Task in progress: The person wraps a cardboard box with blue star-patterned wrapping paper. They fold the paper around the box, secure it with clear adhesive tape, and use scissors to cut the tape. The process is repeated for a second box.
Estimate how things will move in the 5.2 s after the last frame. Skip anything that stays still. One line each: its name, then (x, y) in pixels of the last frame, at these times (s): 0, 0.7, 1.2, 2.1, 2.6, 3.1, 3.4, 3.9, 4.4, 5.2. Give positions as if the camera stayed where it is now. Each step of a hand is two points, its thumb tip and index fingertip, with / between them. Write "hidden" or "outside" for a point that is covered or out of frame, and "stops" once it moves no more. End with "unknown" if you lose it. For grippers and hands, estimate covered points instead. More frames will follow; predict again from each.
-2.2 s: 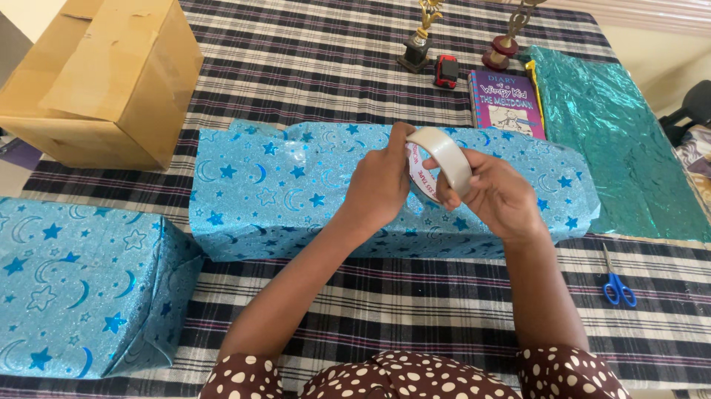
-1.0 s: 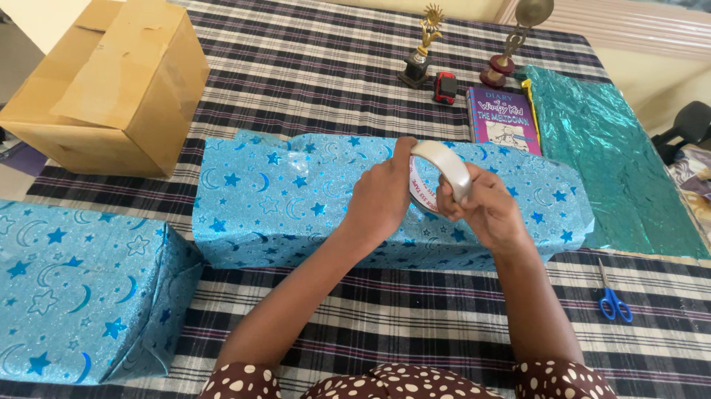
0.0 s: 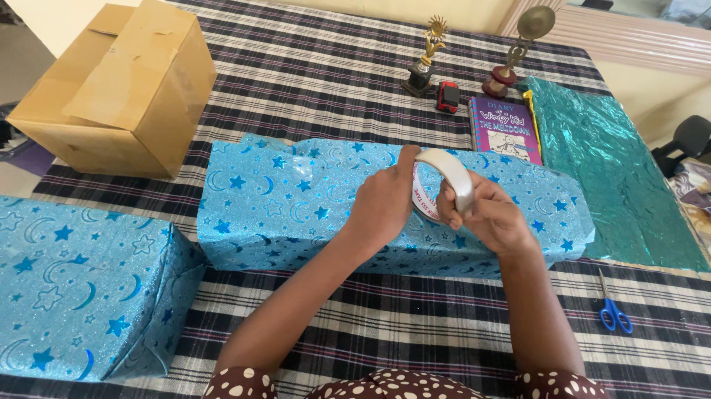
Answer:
roll of clear adhesive tape: (441, 186) (443, 186) (440, 184) (430, 176) stops
left hand: (410, 184)/(413, 152) (411, 185)/(416, 145) (414, 178)/(424, 141) (411, 179)/(409, 139) stops
right hand: (472, 213)/(451, 196) (474, 207)/(454, 196) (445, 224)/(456, 170) (455, 197)/(454, 179) (461, 177)/(463, 173) (444, 197)/(454, 183) (453, 190)/(463, 172) (455, 191)/(462, 173) (453, 192)/(460, 181) (462, 191)/(462, 179)

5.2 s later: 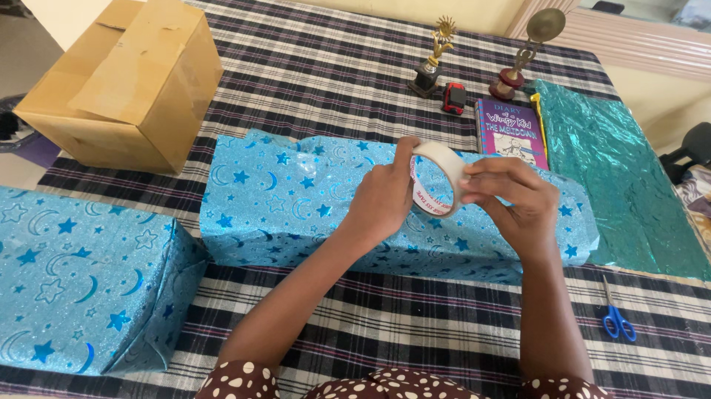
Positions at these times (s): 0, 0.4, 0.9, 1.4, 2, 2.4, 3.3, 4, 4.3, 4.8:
right hand: (466, 195)/(466, 183) (471, 186)/(468, 185) (467, 190)/(474, 181) (472, 193)/(468, 188) (473, 197)/(468, 192) (484, 205)/(484, 200) (502, 194)/(507, 194) (521, 185)/(523, 193) (525, 185)/(522, 194) (547, 167)/(542, 166)

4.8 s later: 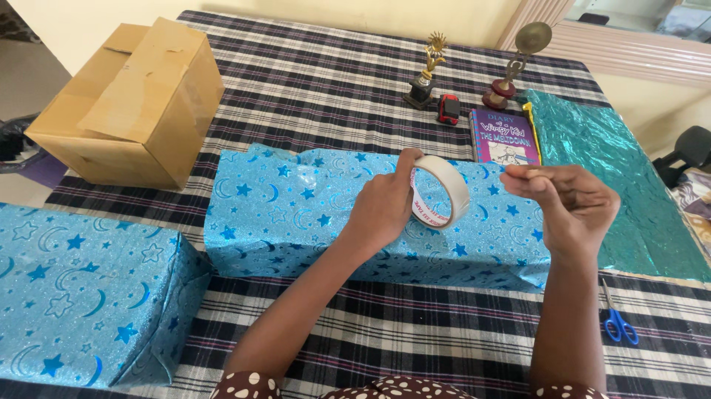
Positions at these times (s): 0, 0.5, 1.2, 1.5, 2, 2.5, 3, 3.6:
right hand: (536, 174)/(531, 173) (555, 197)/(550, 197) (558, 209)/(553, 220) (538, 209)/(536, 212) (529, 224)/(526, 216) (508, 196)/(507, 186) (490, 211)/(499, 199) (467, 209)/(464, 200)

